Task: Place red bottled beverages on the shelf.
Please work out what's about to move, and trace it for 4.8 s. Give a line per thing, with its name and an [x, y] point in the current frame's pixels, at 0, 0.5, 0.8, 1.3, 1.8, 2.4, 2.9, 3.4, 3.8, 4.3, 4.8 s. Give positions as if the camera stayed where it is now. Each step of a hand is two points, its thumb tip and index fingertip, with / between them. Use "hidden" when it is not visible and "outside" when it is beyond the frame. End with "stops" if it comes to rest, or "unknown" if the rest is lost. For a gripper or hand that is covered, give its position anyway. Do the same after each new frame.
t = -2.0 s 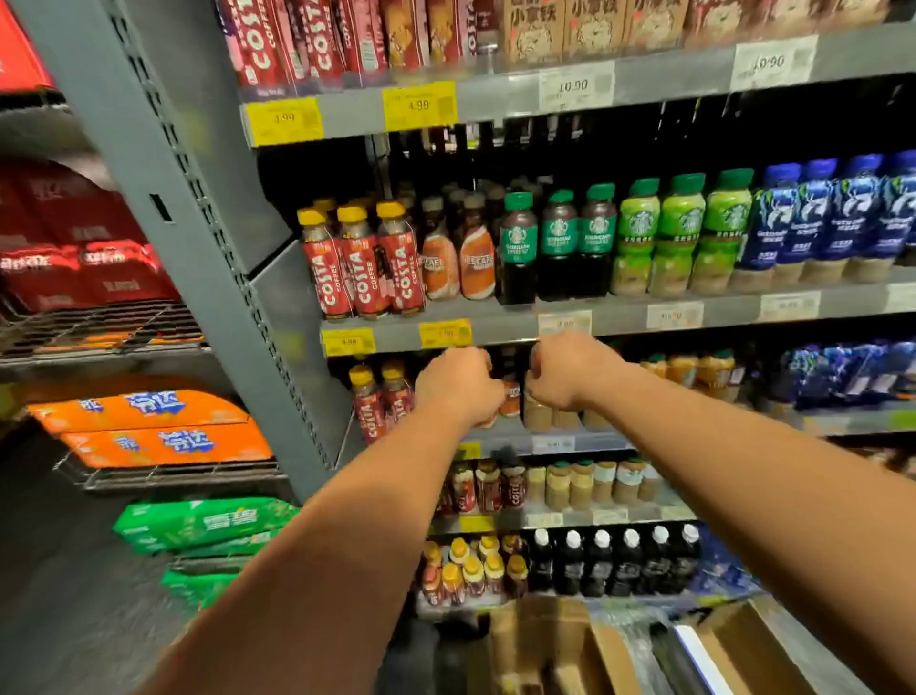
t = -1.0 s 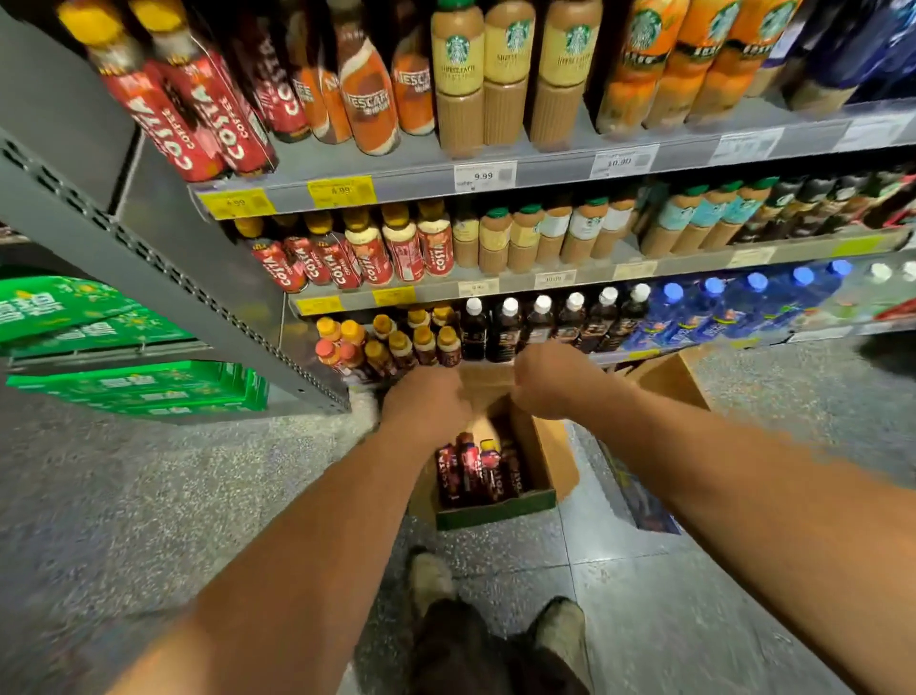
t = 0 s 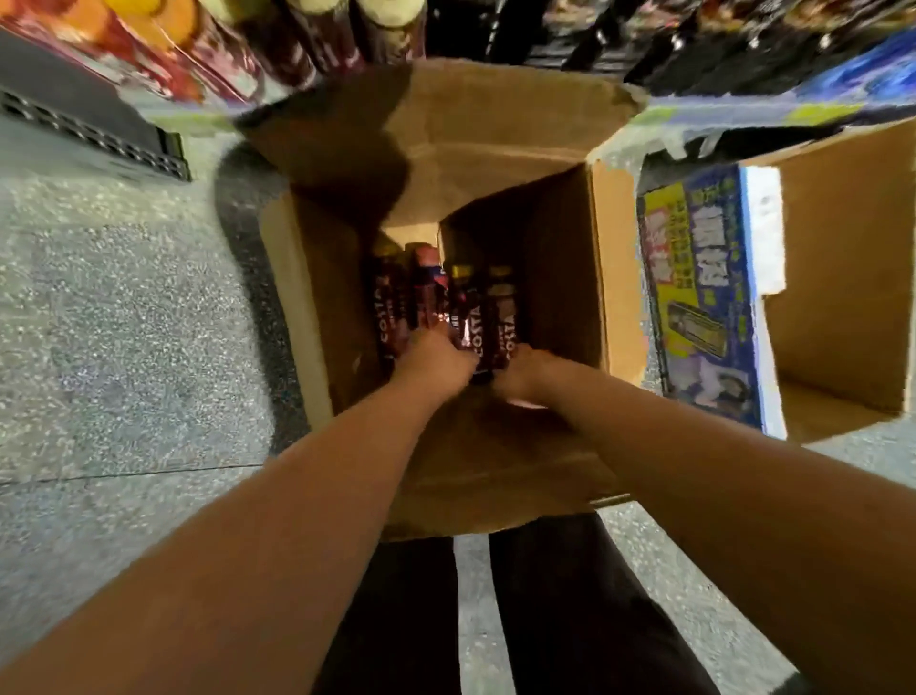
red and purple Costa bottle with yellow cap: [467, 318] [467, 318] [468, 309] [471, 310] [454, 326] [440, 326] hidden hidden hidden hidden hidden
red and cream Costa bottle with yellow cap: [502, 318] [502, 318] [504, 315] [505, 316] [491, 325] [540, 314] hidden hidden hidden hidden hidden
left hand: [480, 348]/[464, 329] [478, 327]/[464, 316] [474, 334]/[464, 322] [484, 321]/[466, 316] [473, 339]/[475, 332] [487, 332]/[481, 301] unknown
right hand: [474, 384]/[492, 365] [487, 340]/[504, 333] [489, 340]/[505, 332] [494, 351]/[511, 333] [476, 367]/[471, 340] [483, 384]/[479, 309] unknown

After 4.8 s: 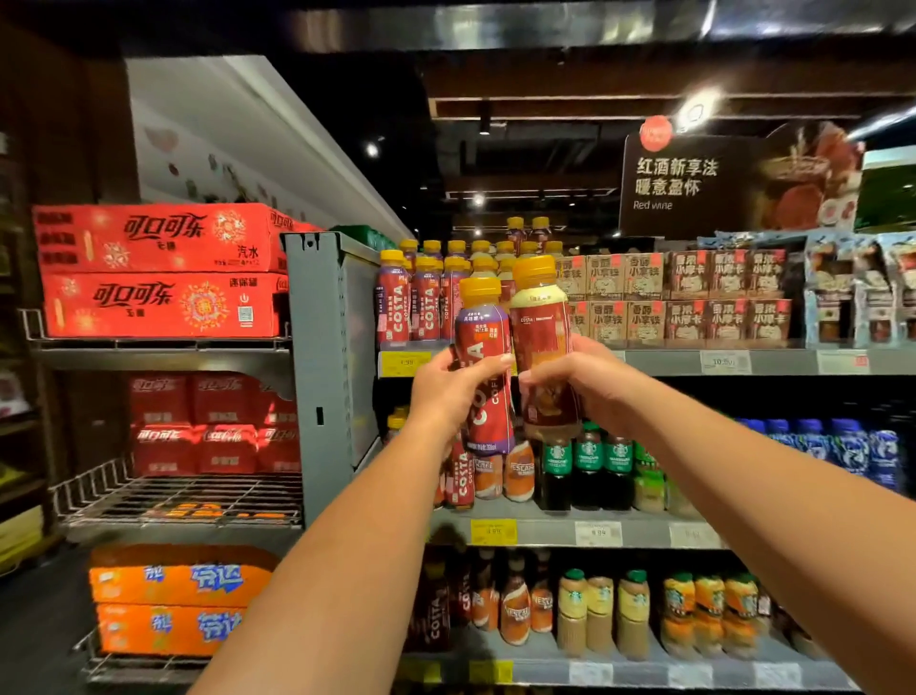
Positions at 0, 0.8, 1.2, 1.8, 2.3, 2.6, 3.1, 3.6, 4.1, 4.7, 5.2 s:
red and purple Costa bottle with yellow cap: [484, 365] [479, 303] [473, 261] [484, 303] stops
red and cream Costa bottle with yellow cap: [544, 348] [520, 297] [509, 254] [517, 302] stops
left hand: [512, 357]/[494, 351] [498, 295]/[483, 291] [488, 249]/[477, 244] [499, 293]/[490, 290] [495, 320]/[472, 310] [490, 333]/[475, 316] [492, 323]/[472, 315] [495, 322]/[471, 312] [495, 320]/[474, 318] [505, 358]/[490, 345] [557, 480]/[545, 476]
right hand: [519, 383]/[516, 353] [501, 322]/[497, 305] [492, 272]/[500, 253] [503, 319]/[508, 303] [504, 324]/[512, 303] [503, 324]/[516, 301] [504, 320]/[519, 307] [507, 321]/[530, 303] [508, 324]/[525, 315] [542, 355]/[555, 350] [604, 469]/[621, 471]

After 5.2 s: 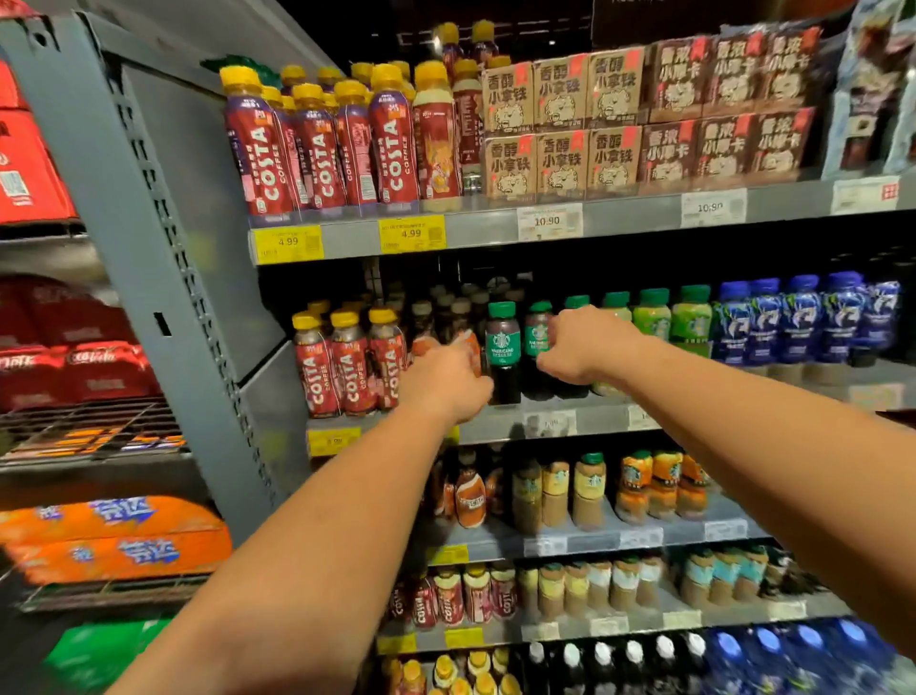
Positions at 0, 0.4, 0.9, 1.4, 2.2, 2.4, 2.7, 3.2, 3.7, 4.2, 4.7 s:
red and purple Costa bottle with yellow cap: hidden outside outside outside outside outside outside outside outside outside [505, 544]
red and purple Costa bottle with pink cap: hidden outside outside outside outside outside outside outside outside outside [560, 529]
left hand: [485, 373]/[474, 369] [509, 536]/[502, 531] [535, 678]/[529, 667] outside outside outside outside outside outside outside [538, 563]/[503, 534]
right hand: [545, 355]/[565, 356] [547, 517]/[559, 515] [568, 656]/[580, 654] outside outside outside outside outside outside outside [542, 574]/[547, 533]

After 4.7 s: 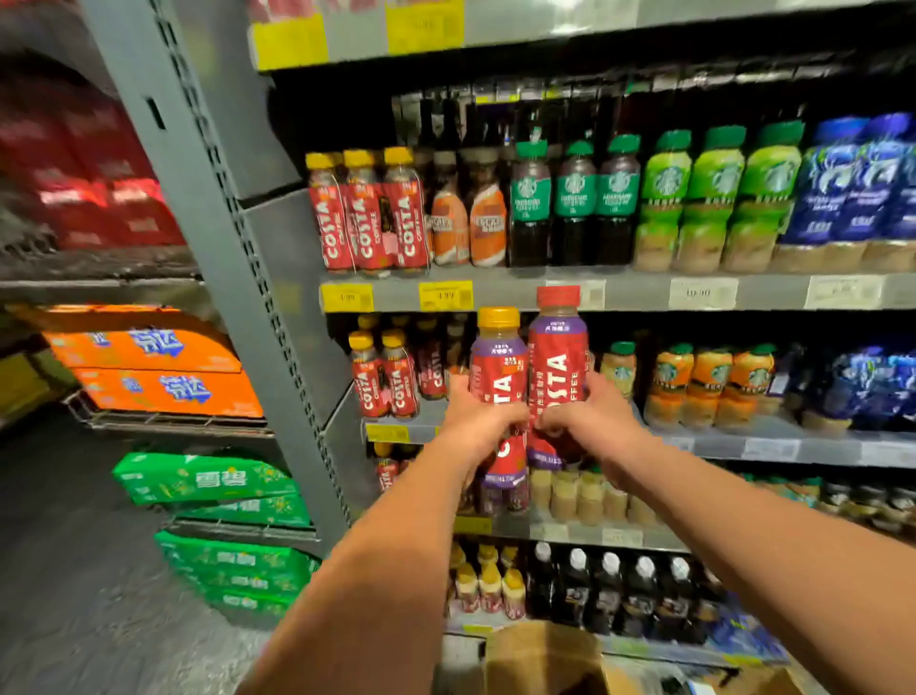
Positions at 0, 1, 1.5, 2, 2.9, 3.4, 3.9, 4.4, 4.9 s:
red and purple Costa bottle with yellow cap: [499, 397] outside outside outside outside outside outside outside outside
red and purple Costa bottle with pink cap: [557, 377] outside outside outside outside outside outside outside outside
left hand: [530, 415]/[497, 386] outside outside outside outside outside outside outside outside
right hand: [532, 425]/[544, 386] outside outside outside outside outside outside outside outside

